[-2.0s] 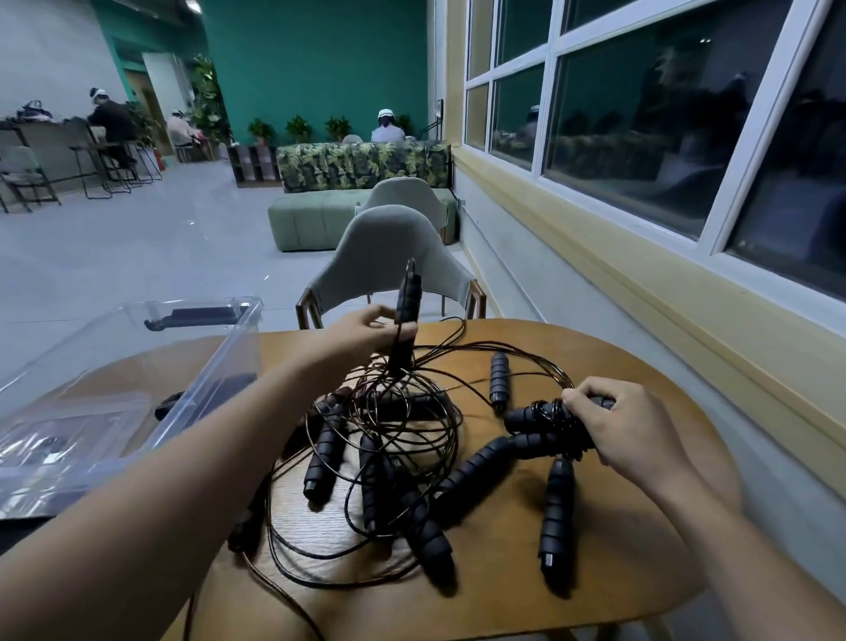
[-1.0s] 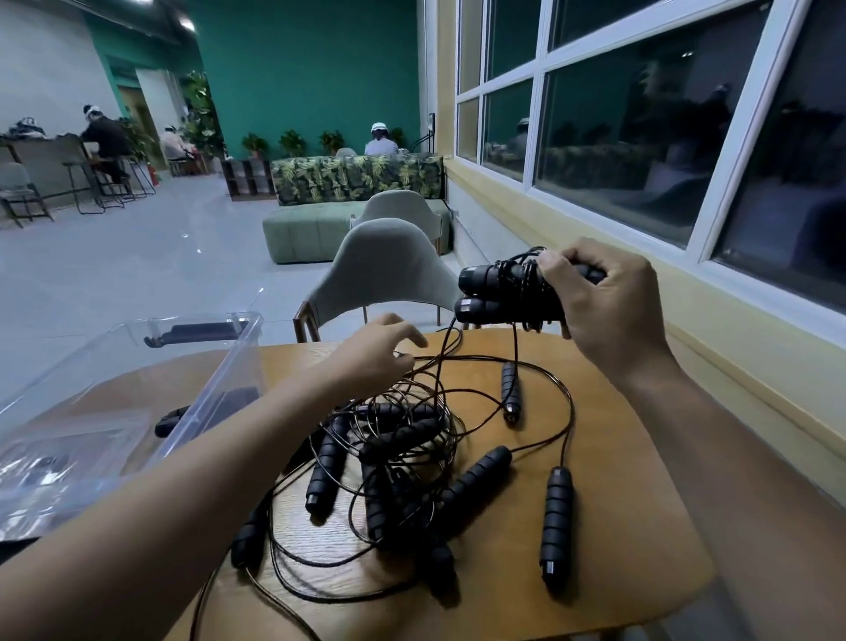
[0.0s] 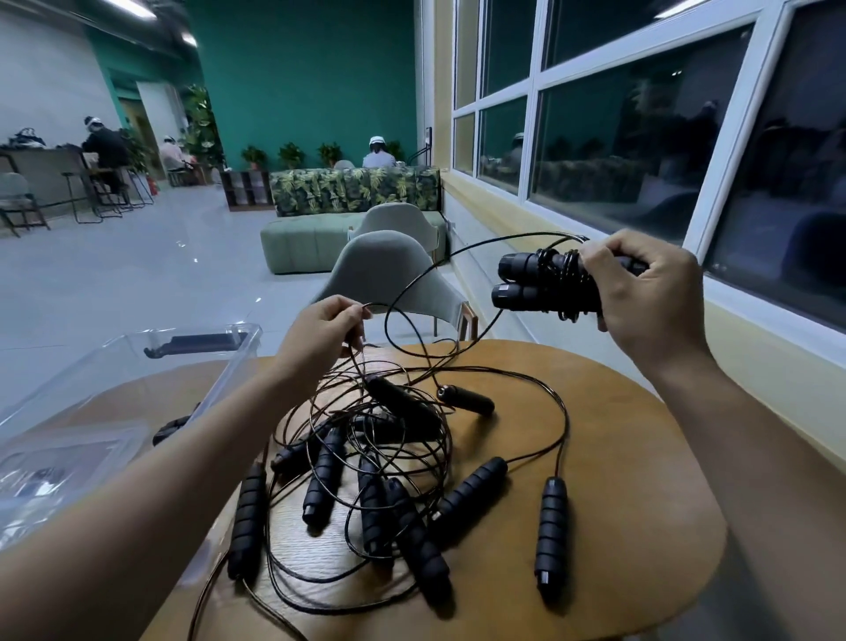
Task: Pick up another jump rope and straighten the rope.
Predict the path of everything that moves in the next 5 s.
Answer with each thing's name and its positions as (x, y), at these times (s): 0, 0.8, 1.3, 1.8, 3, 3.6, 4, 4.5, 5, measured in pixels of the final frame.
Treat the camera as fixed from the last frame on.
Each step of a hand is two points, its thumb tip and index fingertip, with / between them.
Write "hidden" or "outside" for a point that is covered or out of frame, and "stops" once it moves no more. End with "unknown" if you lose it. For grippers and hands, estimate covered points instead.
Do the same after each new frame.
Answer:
bundled black jump rope: (562, 283) (518, 331) (546, 328) (538, 340) (547, 346) (540, 346) (550, 334) (495, 332) (394, 358)
black jump rope with foam handles: (467, 399) (498, 426) (498, 426) (512, 427) (487, 382) (466, 369) (510, 441) stops
black jump rope with foam handles: (399, 402) (405, 449) stops
left hand: (356, 310)/(367, 322) (384, 356)/(403, 351) (397, 400)/(404, 380) (496, 451)/(494, 446) (452, 393)/(490, 369) (459, 386)/(471, 370) (462, 390)/(479, 381) (468, 377)/(472, 297) (369, 383)/(341, 355)
right hand: (592, 244)/(586, 269) (544, 292)/(543, 323) (580, 296)/(571, 322) (568, 306)/(561, 333) (576, 311)/(568, 337) (574, 311)/(569, 340) (589, 303)/(579, 332) (536, 296)/(529, 330) (434, 314)/(414, 349)

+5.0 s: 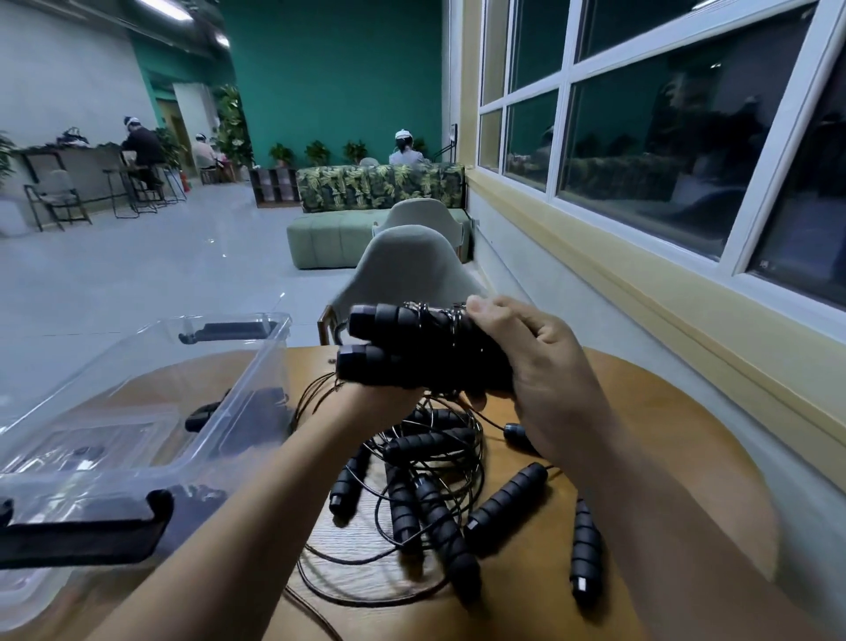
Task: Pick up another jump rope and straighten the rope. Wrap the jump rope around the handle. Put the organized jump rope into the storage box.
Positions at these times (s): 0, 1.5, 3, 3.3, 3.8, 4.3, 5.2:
bundled black jump rope: (430, 348) (362, 439) (344, 358) (289, 351) (146, 363) (177, 442) (170, 452)
left hand: (402, 374)/(373, 344) (375, 377)/(378, 377) (367, 332)/(398, 358) (341, 342)/(342, 360) (192, 379)/(180, 384) (191, 451)/(192, 422) (225, 381)/(223, 376)
right hand: (476, 301)/(454, 337) (411, 385)/(416, 407) (381, 410)/(382, 386) (329, 427)/(327, 387) (264, 420)/(262, 360) (238, 442)/(225, 379) (260, 431)/(250, 376)

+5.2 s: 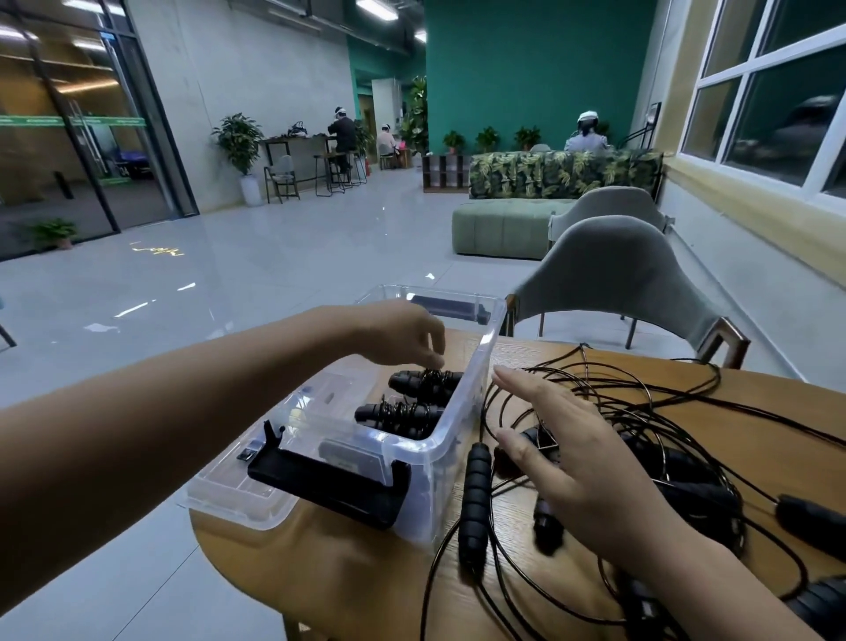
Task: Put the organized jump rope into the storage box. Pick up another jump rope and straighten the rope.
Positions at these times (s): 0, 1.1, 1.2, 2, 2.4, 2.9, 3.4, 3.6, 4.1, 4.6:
black jump rope with foam handles: (813, 526) (804, 513) (805, 509) (842, 421) outside (808, 425) (831, 433) outside outside (779, 481)
left hand: (445, 360)/(440, 353) (742, 497)/(737, 496) (736, 507)/(743, 505) (639, 402)/(624, 419) (682, 443)/(659, 434) (708, 406)/(695, 416) outside outside (842, 557)/(827, 560) (780, 511)/(767, 513)
right hand: (505, 430)/(499, 365) outside outside/(845, 510) outside outside outside outside/(835, 440) outside outside (778, 471)/(774, 477)

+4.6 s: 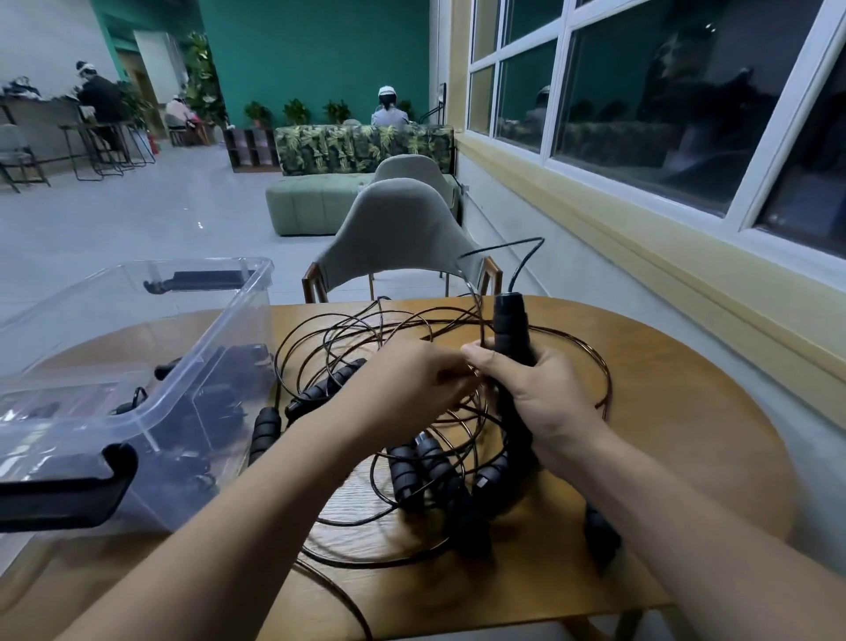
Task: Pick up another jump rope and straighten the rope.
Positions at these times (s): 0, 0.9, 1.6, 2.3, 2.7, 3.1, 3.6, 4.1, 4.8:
black jump rope with foam handles: (514, 367) (590, 340) (538, 344) (654, 303) (536, 351) (522, 352) (647, 289) (547, 342) (651, 279)
left hand: (475, 379)/(471, 384) (461, 354)/(461, 372) (459, 365)/(449, 379) (437, 343)/(438, 352) (465, 353)/(464, 359) (469, 363)/(459, 375) (443, 351)/(444, 357) (467, 358)/(467, 365) (445, 371)/(445, 377)
right hand: (468, 350)/(470, 355) (563, 297)/(541, 318) (487, 326)/(507, 332) (606, 273)/(621, 279) (489, 330)/(492, 341) (471, 334)/(471, 343) (598, 260)/(600, 265) (499, 325)/(499, 334) (596, 248)/(605, 262)

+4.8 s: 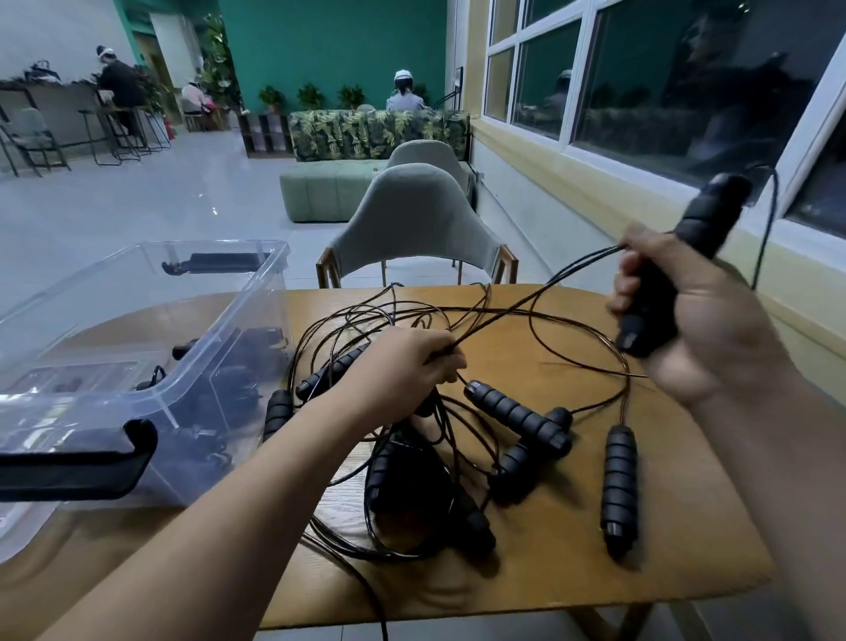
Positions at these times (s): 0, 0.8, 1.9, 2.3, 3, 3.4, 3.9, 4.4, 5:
black jump rope with foam handles: (682, 266) (540, 349) (551, 347) (623, 292) (597, 338) (544, 344) (722, 278) (595, 336) (574, 326)
left hand: (461, 357)/(460, 364) (489, 350)/(490, 372) (503, 349)/(499, 365) (493, 369)/(493, 374) (477, 324)/(484, 345) (490, 337)/(481, 361) (456, 323)/(450, 345) (478, 328)/(479, 343) (483, 339)/(470, 359)
right hand: (624, 232)/(633, 247) (493, 335)/(494, 342) (505, 325)/(507, 334) (567, 270)/(580, 280) (548, 309)/(544, 317) (493, 324)/(502, 328) (667, 241)/(684, 256) (548, 305)/(541, 313) (519, 307)/(529, 311)

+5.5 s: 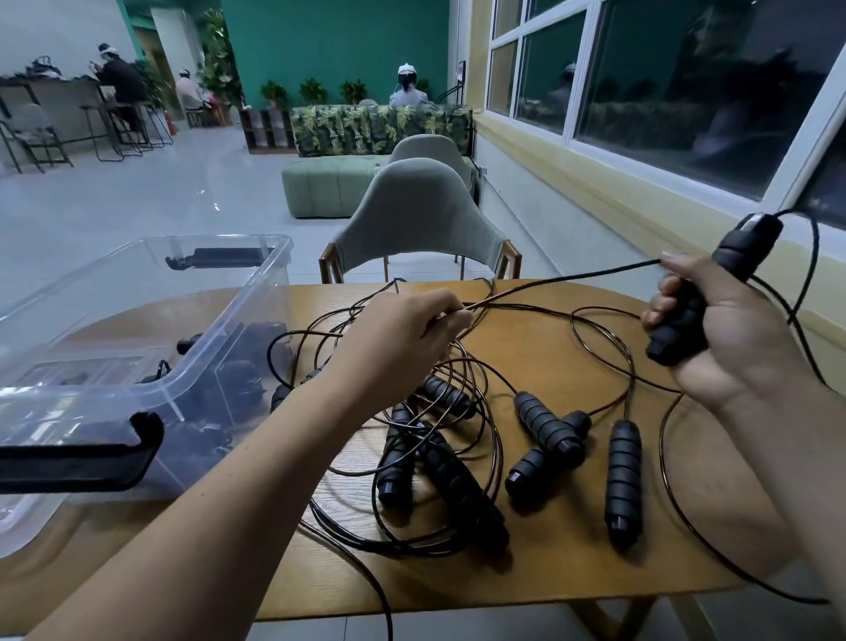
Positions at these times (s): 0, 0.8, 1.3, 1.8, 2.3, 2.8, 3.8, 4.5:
black jump rope with foam handles: (714, 289) (558, 335) (681, 299) (534, 361) (543, 353) (697, 300) (555, 337) (691, 291)
left hand: (466, 312)/(461, 327) (488, 332)/(480, 343) (467, 316)/(460, 334) (484, 329)/(473, 348) (500, 346)/(492, 352) (464, 322)/(459, 342) (493, 341)/(479, 359) (472, 320)/(469, 335)
right hand: (658, 257)/(681, 267) (509, 312)/(519, 314) (634, 264)/(649, 273) (487, 331)/(494, 337) (496, 322)/(510, 329) (655, 258)/(668, 267) (504, 313)/(522, 317) (650, 244)/(661, 261)

